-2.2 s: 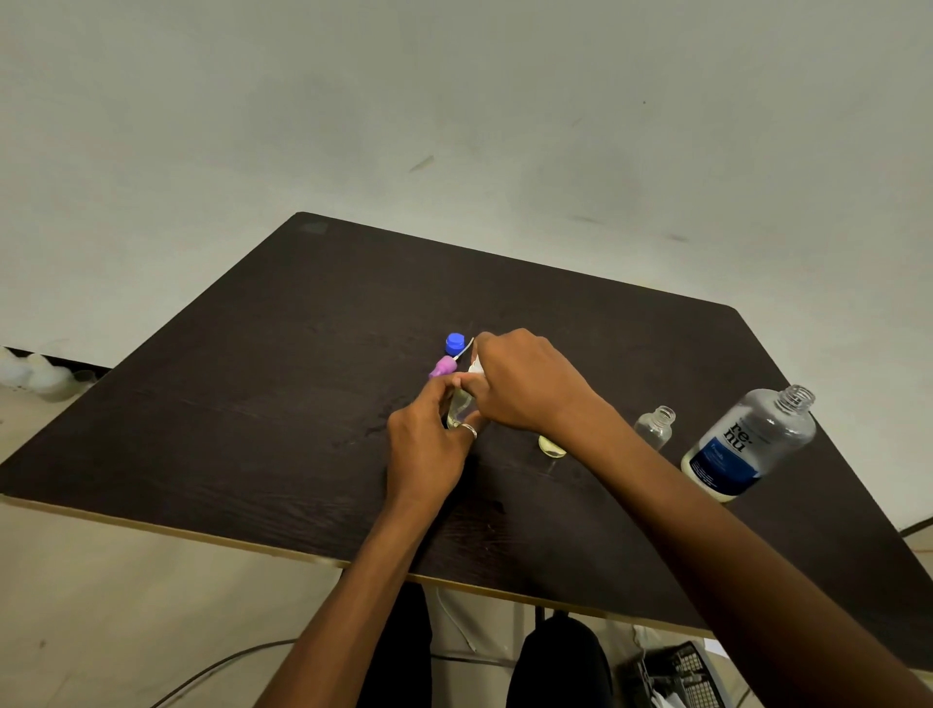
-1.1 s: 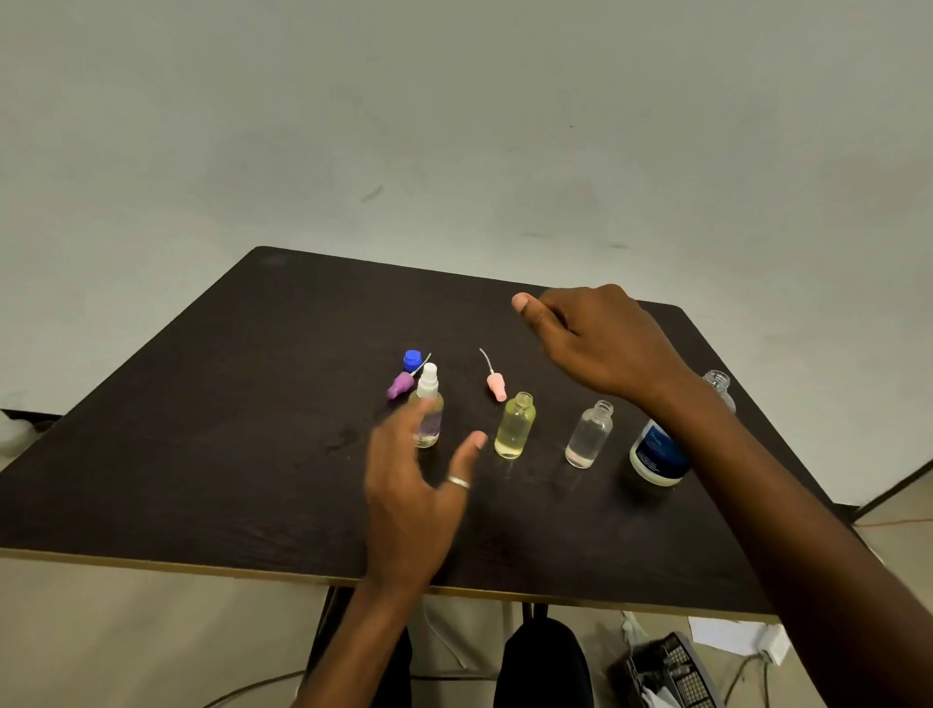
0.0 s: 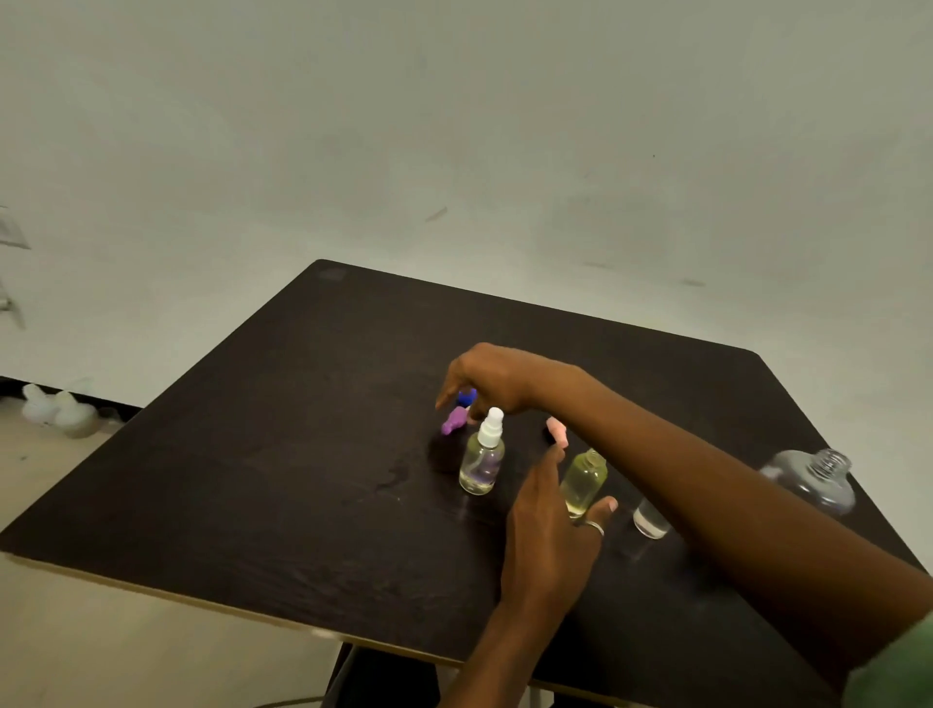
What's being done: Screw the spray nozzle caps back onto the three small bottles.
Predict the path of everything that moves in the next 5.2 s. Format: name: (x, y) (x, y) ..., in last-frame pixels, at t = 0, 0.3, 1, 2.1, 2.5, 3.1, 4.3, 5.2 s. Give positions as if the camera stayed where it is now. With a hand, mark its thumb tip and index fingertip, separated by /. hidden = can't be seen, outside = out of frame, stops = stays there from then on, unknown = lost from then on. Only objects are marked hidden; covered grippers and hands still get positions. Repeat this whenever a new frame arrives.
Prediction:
purple spray nozzle cap: (455, 420) (459, 420) (668, 375) (613, 442) (610, 445) (601, 445) (601, 448) (592, 442)
left hand: (609, 497)/(556, 435) (612, 498)/(562, 435) (605, 492)/(583, 452) (601, 493)/(587, 456) (601, 494)/(586, 454) (598, 493)/(582, 453) (601, 493)/(586, 456) (590, 484)/(576, 448)
right hand: (472, 411)/(439, 402) (465, 423)/(446, 418) (669, 400)/(645, 375) (612, 459)/(584, 447) (606, 461)/(577, 448) (582, 456)/(583, 447) (592, 459)/(586, 446) (582, 456)/(571, 441)

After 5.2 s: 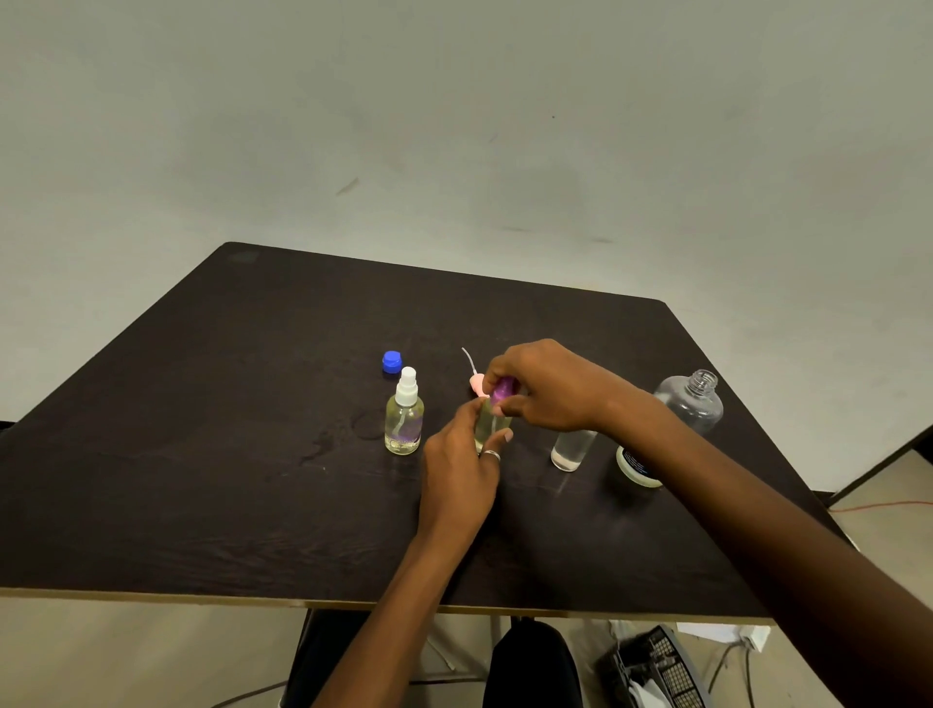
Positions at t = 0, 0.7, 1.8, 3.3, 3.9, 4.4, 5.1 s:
light pink spray nozzle cap: (478, 384) (478, 384) (478, 384) (656, 326) (614, 381) (593, 400) (589, 397)
left hand: (506, 429)/(491, 398) (499, 429)/(481, 397) (607, 459)/(557, 400) (585, 448)/(572, 413) (583, 449)/(568, 410) (578, 448)/(568, 410) (573, 445)/(562, 412)
right hand: (495, 403)/(485, 391) (495, 396)/(499, 396) (555, 329)/(549, 327) (645, 348)/(632, 331) (606, 400)/(587, 385) (591, 415)/(570, 406) (547, 394)/(613, 406)

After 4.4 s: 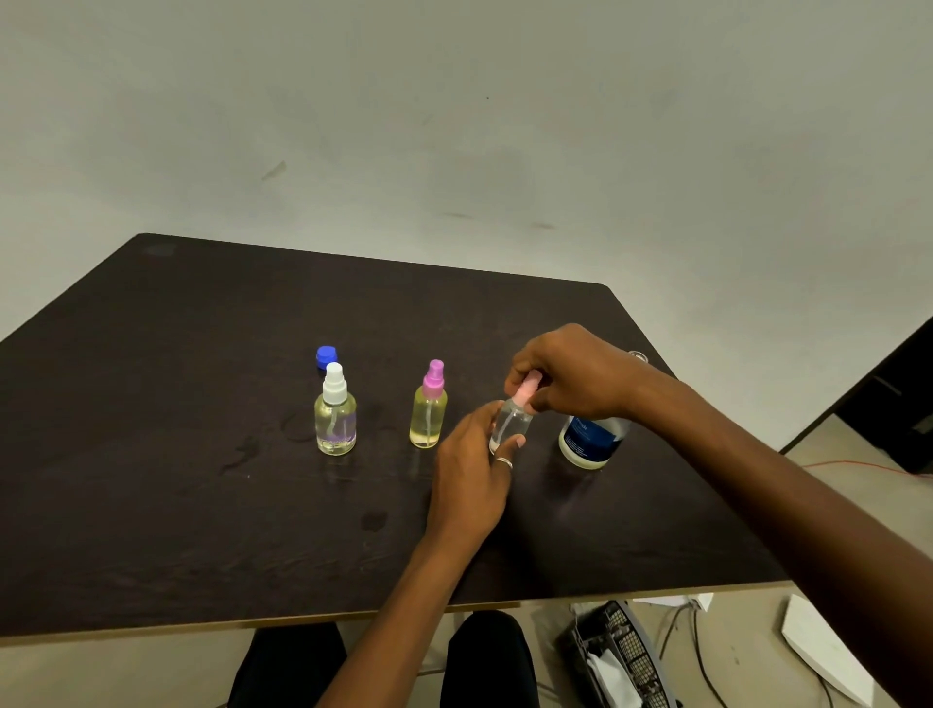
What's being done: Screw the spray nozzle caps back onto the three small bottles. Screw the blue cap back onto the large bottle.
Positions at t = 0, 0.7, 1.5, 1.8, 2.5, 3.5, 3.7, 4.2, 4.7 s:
large clear bottle with blue label: (599, 422) (599, 422) (599, 422) (599, 422) (599, 422) (599, 422) (599, 422) (599, 422) (619, 408)
left hand: (518, 436)/(507, 398) (513, 433)/(501, 400) (514, 434)/(504, 397) (514, 433)/(503, 399) (512, 433)/(498, 397) (516, 432)/(505, 399) (518, 434)/(492, 394) (642, 454)/(586, 384) (642, 429)/(601, 378)
right hand: (528, 402)/(507, 394) (483, 383)/(549, 392) (498, 385)/(533, 389) (491, 381)/(539, 388) (520, 396)/(508, 392) (509, 398)/(501, 373) (508, 394)/(513, 366) (627, 298)/(627, 317) (659, 286)/(655, 309)

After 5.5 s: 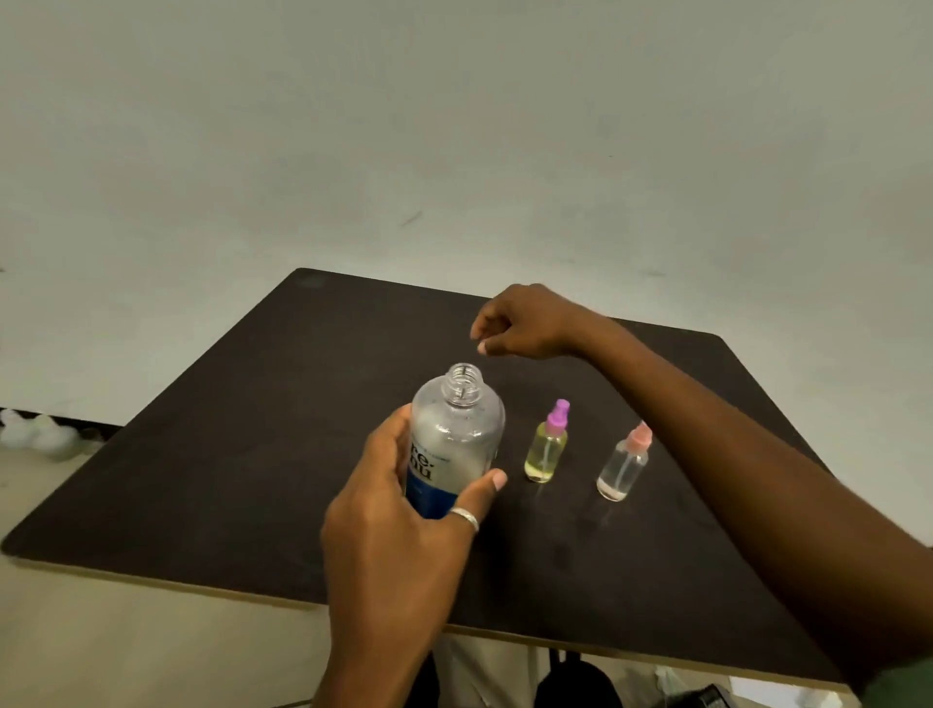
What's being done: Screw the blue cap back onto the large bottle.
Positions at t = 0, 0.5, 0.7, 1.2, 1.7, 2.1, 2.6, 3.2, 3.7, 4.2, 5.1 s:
blue screw cap: (452, 387) (448, 388) (440, 363) (417, 322) (402, 351) (399, 354) (397, 343) (397, 354) (397, 358) (398, 361) (396, 347)
large clear bottle with blue label: (452, 448) (381, 435) (382, 424) (389, 406) stops
left hand: (508, 494)/(426, 402) (438, 472)/(363, 405) (432, 457)/(362, 396) (428, 426)/(377, 372) (426, 430)/(376, 378) (426, 428)/(377, 378) (426, 431)/(380, 386) stops
right hand: (481, 347)/(476, 340) (453, 398)/(446, 387) (440, 368)/(430, 352) (422, 333)/(394, 311) (405, 360)/(376, 347) (396, 362)/(375, 345) (363, 350)/(418, 342) (397, 353)/(374, 344) (367, 350)/(412, 351) (366, 349)/(404, 356) (363, 346)/(407, 337)

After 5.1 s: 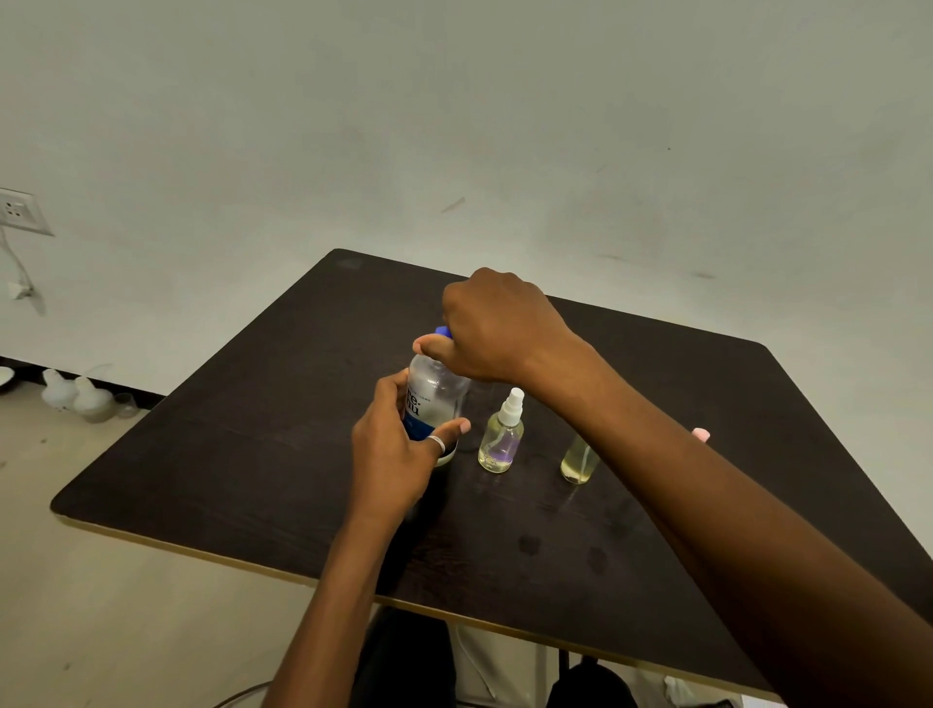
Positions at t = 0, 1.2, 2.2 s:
left hand: (468, 424)/(420, 374) (455, 430)/(420, 377) (483, 437)/(414, 362)
right hand: (412, 332)/(457, 326) (437, 312)/(460, 343) (591, 341)/(620, 405)

